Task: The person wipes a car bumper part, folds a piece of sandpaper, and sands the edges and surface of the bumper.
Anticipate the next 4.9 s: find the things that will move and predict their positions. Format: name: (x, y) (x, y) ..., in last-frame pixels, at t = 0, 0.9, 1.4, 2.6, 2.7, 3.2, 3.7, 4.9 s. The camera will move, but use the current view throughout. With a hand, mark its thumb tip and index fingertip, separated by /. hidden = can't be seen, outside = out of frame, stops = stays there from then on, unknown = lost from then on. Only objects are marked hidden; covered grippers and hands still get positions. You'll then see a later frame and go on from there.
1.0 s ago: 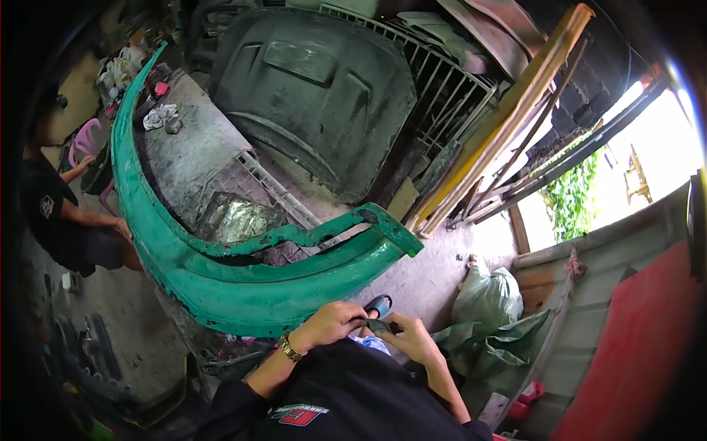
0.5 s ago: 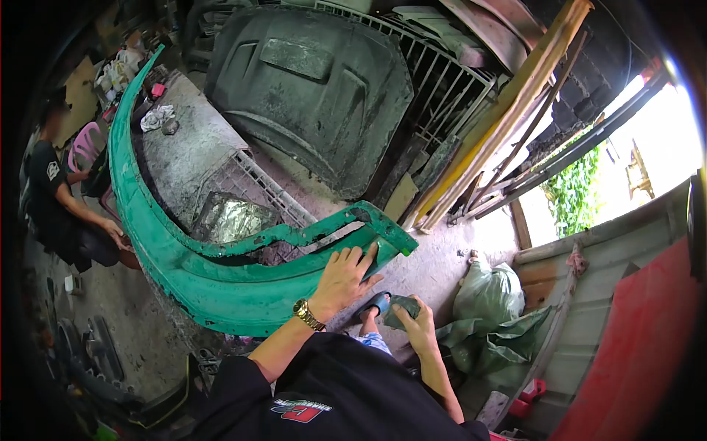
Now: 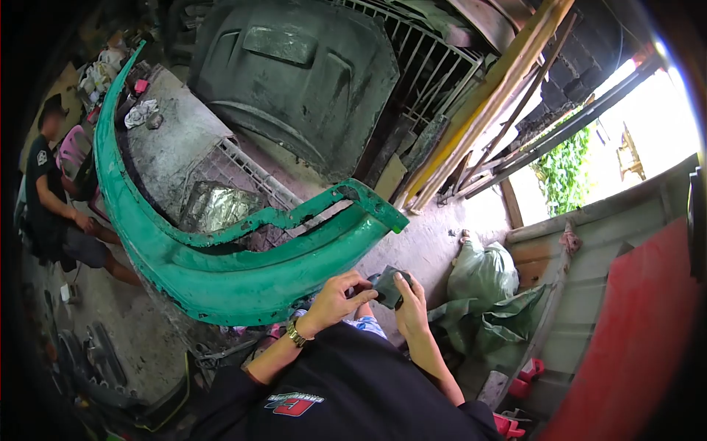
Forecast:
dark gray folded sandpaper: (390, 287) (362, 281) (368, 281) (393, 304) (393, 305) (433, 281) (428, 271) (369, 246)
left hand: (373, 295)/(370, 289) (350, 287)/(349, 284) (344, 296)/(333, 273) (381, 308)/(379, 305) (384, 308)/(381, 307) (413, 278)/(410, 283) (407, 271)/(404, 268) (214, 280)/(186, 271)
right hand: (398, 276)/(392, 277) (386, 286)/(382, 292) (391, 285)/(388, 289) (392, 297)/(396, 301) (395, 300)/(400, 303) (406, 311)/(400, 287) (424, 272)/(422, 264) (365, 242)/(365, 228)

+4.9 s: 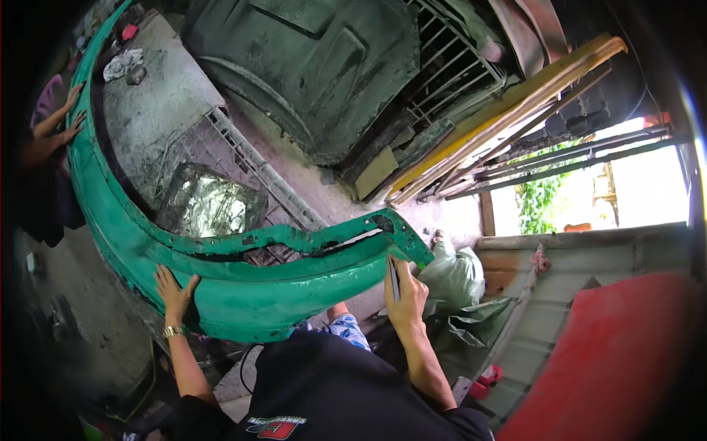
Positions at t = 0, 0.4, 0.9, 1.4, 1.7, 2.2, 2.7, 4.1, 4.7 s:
dark gray folded sandpaper: (394, 280) (399, 280) (397, 278) (410, 273) (398, 274) (394, 266) (397, 282) (373, 273) (385, 269)
right hand: (390, 275)/(393, 261) (392, 270)/(395, 268) (393, 269)/(395, 267) (398, 269)/(402, 257) (393, 268)/(395, 264) (386, 268)/(391, 265) (399, 279)/(398, 257) (383, 284)/(384, 261) (384, 288)/(385, 264)

